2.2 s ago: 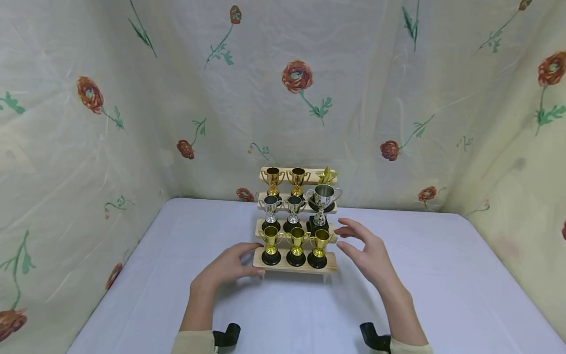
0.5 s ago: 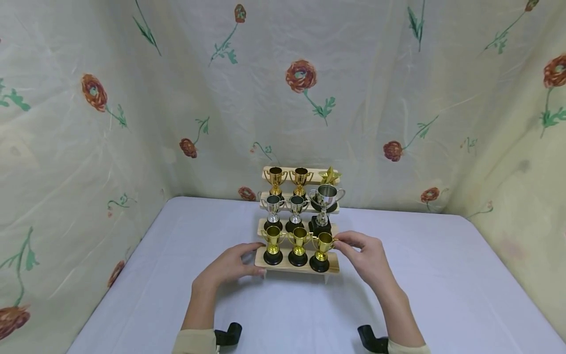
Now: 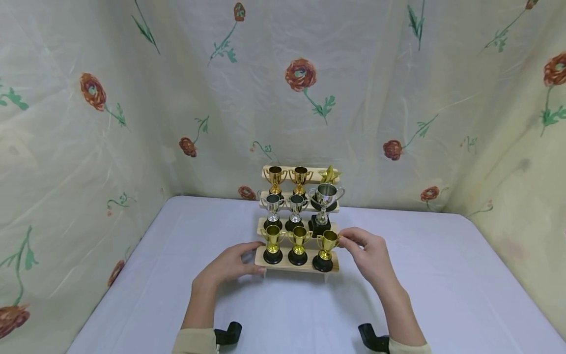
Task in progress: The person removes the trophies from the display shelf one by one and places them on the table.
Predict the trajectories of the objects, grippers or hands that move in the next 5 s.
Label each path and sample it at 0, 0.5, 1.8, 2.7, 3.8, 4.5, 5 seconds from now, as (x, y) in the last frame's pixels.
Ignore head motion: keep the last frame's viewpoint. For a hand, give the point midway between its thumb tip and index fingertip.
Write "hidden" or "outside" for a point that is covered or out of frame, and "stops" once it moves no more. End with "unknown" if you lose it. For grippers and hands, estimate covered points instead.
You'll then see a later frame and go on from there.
small gold trophy cup with black base: (325, 251) (332, 250) (342, 243) (350, 233) (347, 228) stops
right hand: (345, 234) (351, 232) (360, 225) (368, 217) (364, 214) stops

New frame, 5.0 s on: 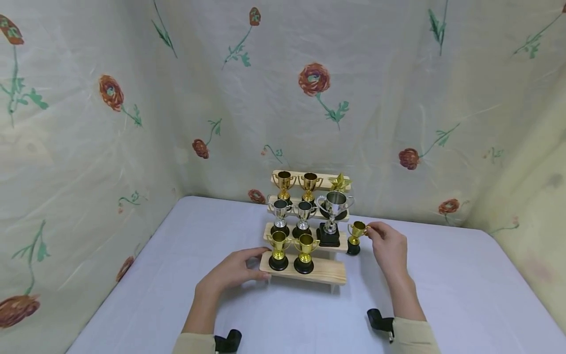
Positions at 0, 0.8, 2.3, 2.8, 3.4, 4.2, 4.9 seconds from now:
right hand: (373, 224) (370, 227) (379, 228) (371, 226) (360, 228) (345, 235) (337, 236)

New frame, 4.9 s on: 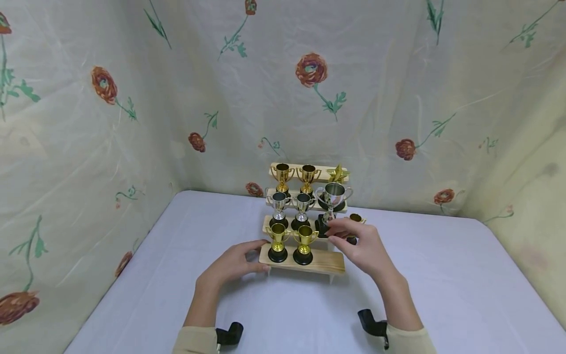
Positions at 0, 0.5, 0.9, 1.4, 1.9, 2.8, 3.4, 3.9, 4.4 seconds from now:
small gold trophy cup with black base: (303, 245) (303, 245) (304, 244) (305, 246) (306, 246) (316, 246) (329, 243) (339, 241) (354, 236)
right hand: (335, 228) (328, 230) (325, 230) (324, 233) (326, 233) (335, 229) (348, 225) (358, 222) (372, 218)

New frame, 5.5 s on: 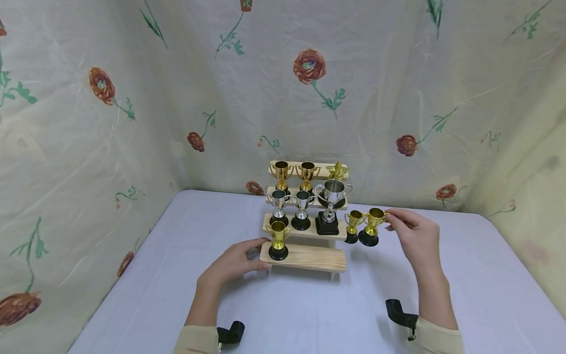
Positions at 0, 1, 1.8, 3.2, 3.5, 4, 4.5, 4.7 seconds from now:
right hand: (390, 211) (389, 214) (387, 215) (387, 216) (389, 215) (393, 207) (385, 205) (378, 207)

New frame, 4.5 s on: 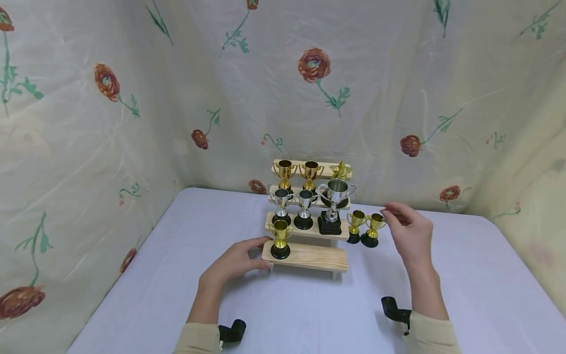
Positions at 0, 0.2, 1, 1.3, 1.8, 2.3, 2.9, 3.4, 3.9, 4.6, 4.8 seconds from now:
right hand: (388, 206) (381, 207) (355, 215) (345, 219) (332, 223) (320, 225) (309, 228) (301, 230) (298, 230) (301, 229) (304, 228)

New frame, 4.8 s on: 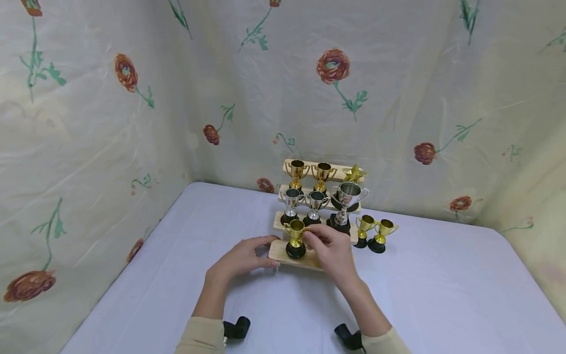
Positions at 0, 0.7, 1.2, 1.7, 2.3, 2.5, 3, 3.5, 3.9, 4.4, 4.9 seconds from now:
small gold trophy cup with black base: (296, 239) (313, 236) (328, 235) (341, 234) (355, 231) (358, 230) (369, 230) (383, 229) (394, 229) (396, 231) (401, 232)
right hand: (313, 230) (331, 227) (346, 223) (359, 221) (372, 218) (376, 217) (386, 216) (401, 216) (411, 218) (414, 220) (418, 221)

